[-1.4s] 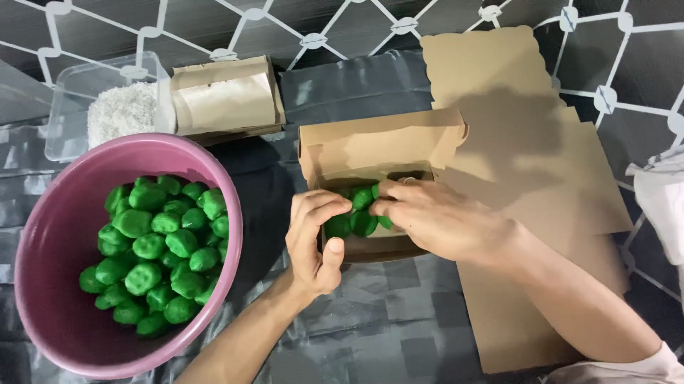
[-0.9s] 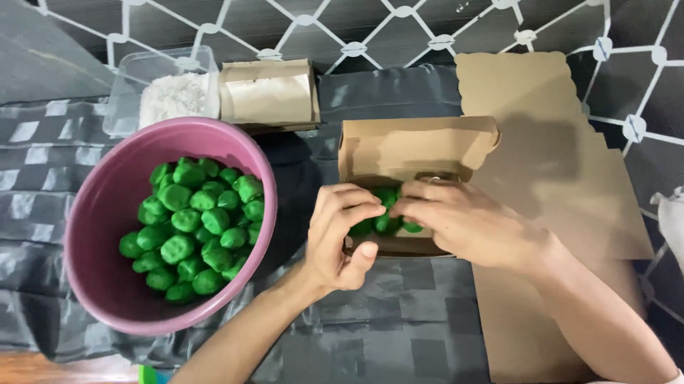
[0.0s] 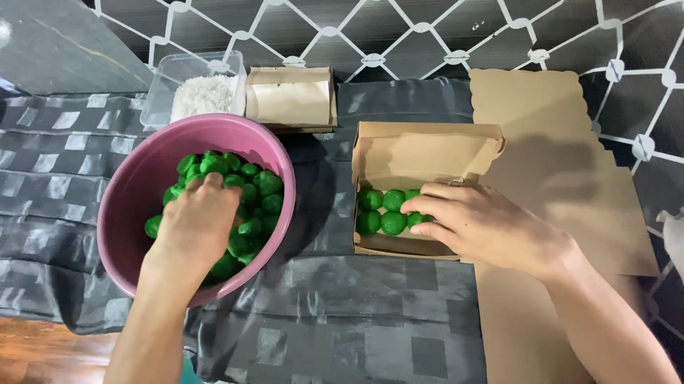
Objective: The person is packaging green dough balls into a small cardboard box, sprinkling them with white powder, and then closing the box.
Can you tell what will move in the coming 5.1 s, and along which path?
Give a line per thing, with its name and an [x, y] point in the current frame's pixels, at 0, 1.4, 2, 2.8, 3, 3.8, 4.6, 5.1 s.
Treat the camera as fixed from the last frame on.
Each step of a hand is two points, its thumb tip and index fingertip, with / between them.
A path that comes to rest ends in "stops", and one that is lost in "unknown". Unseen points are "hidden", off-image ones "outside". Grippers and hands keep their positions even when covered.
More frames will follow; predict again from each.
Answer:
small brown cardboard box: [421, 190] [413, 190] [413, 191] [416, 185] [417, 185] [416, 184] [406, 191] [412, 189]
left hand: [221, 220]/[231, 208] [387, 215]/[393, 205] [389, 214]/[396, 213] [392, 213]/[391, 223] [392, 212]/[392, 223] [392, 212]/[390, 224] [364, 196]/[340, 177] [373, 202]/[355, 177]
right hand: [417, 228]/[406, 213] [446, 238]/[447, 224] [442, 237]/[437, 216] [474, 205]/[447, 203] [475, 214]/[460, 224] [467, 210]/[454, 212] [473, 235]/[454, 240] [468, 231]/[451, 239]

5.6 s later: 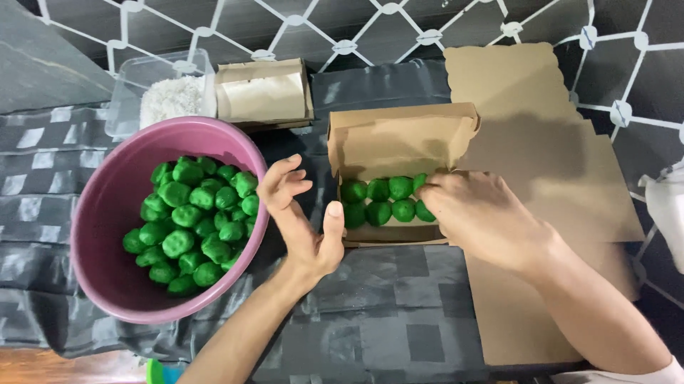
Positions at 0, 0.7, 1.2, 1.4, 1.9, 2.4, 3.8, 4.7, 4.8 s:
pinch of white coconut flakes: hidden hidden hidden hidden hidden hidden [340, 137] [425, 218] [425, 220]
left hand: [336, 202]/[310, 189] [170, 74]/[182, 51] [191, 108]/[184, 85] [196, 115]/[193, 99] [174, 90]/[178, 83] [178, 91]/[183, 87] [346, 140]/[356, 133] [404, 224]/[415, 237] [406, 225]/[418, 242]
right hand: [461, 207]/[444, 214] [439, 206]/[435, 207] [455, 256]/[432, 212] [450, 242]/[436, 218] [448, 241]/[422, 211] [446, 240]/[418, 207] [457, 232]/[439, 205] [470, 220]/[452, 221] [468, 220]/[452, 219]

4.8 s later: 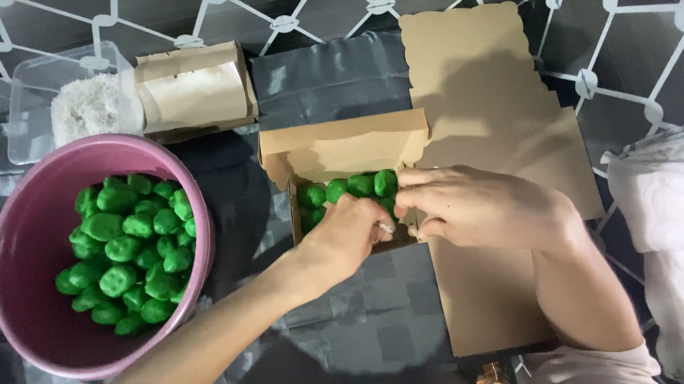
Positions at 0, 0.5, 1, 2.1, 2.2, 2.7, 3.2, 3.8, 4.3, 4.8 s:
pinch of white coconut flakes: [385, 227] [388, 229] [397, 226] [372, 240] stops
left hand: [367, 231]/[379, 249] [379, 239]/[384, 255] [392, 237]/[388, 247] [341, 230]/[345, 249] [338, 232]/[337, 248] [301, 243]/[326, 251] [302, 242]/[325, 250] [307, 240]/[322, 259] [302, 243]/[318, 256] [314, 246]/[334, 244]
right hand: [427, 228]/[411, 226] [415, 228]/[410, 218] [415, 228]/[411, 218] [412, 227]/[414, 224] stops

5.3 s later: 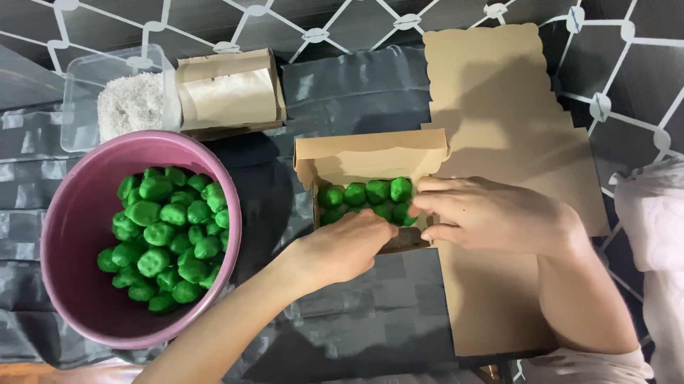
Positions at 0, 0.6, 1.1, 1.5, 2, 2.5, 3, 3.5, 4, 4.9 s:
left hand: [356, 250]/[382, 254] [380, 230]/[402, 235] [369, 242]/[378, 243] [342, 240]/[362, 244] [331, 244]/[345, 255] [330, 240]/[353, 251] [335, 227]/[345, 216] [84, 97]/[88, 85] [152, 130]/[152, 102] [123, 95]/[136, 91]

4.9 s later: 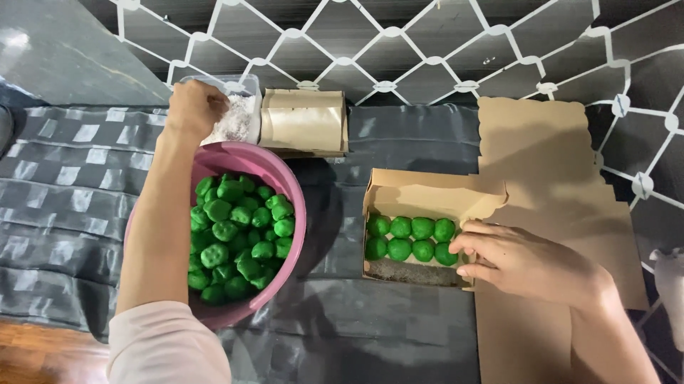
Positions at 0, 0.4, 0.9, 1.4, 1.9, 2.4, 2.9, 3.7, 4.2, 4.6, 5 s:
pinch of white coconut flakes: hidden hidden [198, 90] [205, 108] [400, 243] [433, 258] [445, 262] [447, 262] [440, 263] [430, 258] [419, 253]
left hand: [215, 106]/[226, 105] [219, 116]/[228, 107] [198, 93]/[192, 90] [207, 117]/[209, 113] [404, 242]/[409, 241] [399, 259]/[417, 266] [427, 258]/[428, 274] [440, 262]/[447, 269] [432, 256]/[435, 270] [417, 255]/[421, 269] [413, 246]/[420, 254]
right hand: [461, 267]/[456, 259] [463, 270]/[456, 255] [459, 264]/[452, 251] [464, 259]/[455, 254] [464, 263]/[450, 241] [464, 263]/[448, 243] [471, 262]/[464, 250] [479, 264]/[473, 253] [477, 247]/[484, 255] [467, 241]/[457, 237] [467, 232]/[454, 235]

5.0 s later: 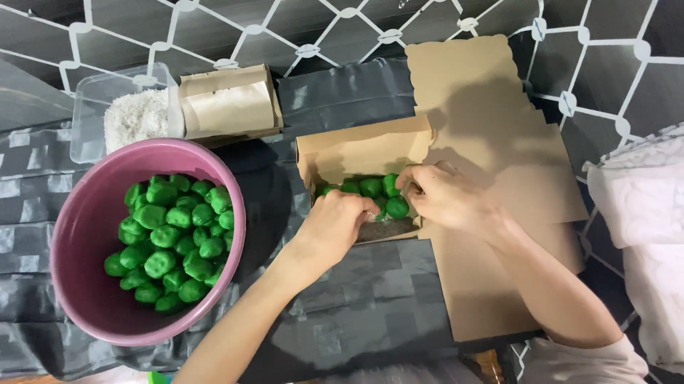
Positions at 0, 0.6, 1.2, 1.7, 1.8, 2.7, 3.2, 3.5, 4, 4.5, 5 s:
small brown cardboard box: [364, 180] [360, 172] [361, 172] [361, 178] [361, 183] [364, 197] stops
pinch of white coconut flakes: [372, 218] [372, 213] [373, 212] [376, 217] [377, 217] [391, 224] stops
left hand: [365, 213]/[373, 219] [356, 217]/[364, 222] [350, 217]/[356, 227] [355, 222]/[362, 232] [355, 222]/[361, 230] [333, 230]/[355, 232] [319, 232]/[334, 243] [319, 237]/[339, 247] [355, 245]/[381, 243] [348, 246]/[370, 249] [326, 232]/[339, 236]
right hand: [411, 188]/[401, 193] [406, 215]/[406, 224] [406, 215]/[416, 189] [398, 153]/[405, 178] [398, 156]/[406, 184] [413, 169]/[398, 160] [412, 169]/[397, 160] [413, 169]/[398, 157] stops

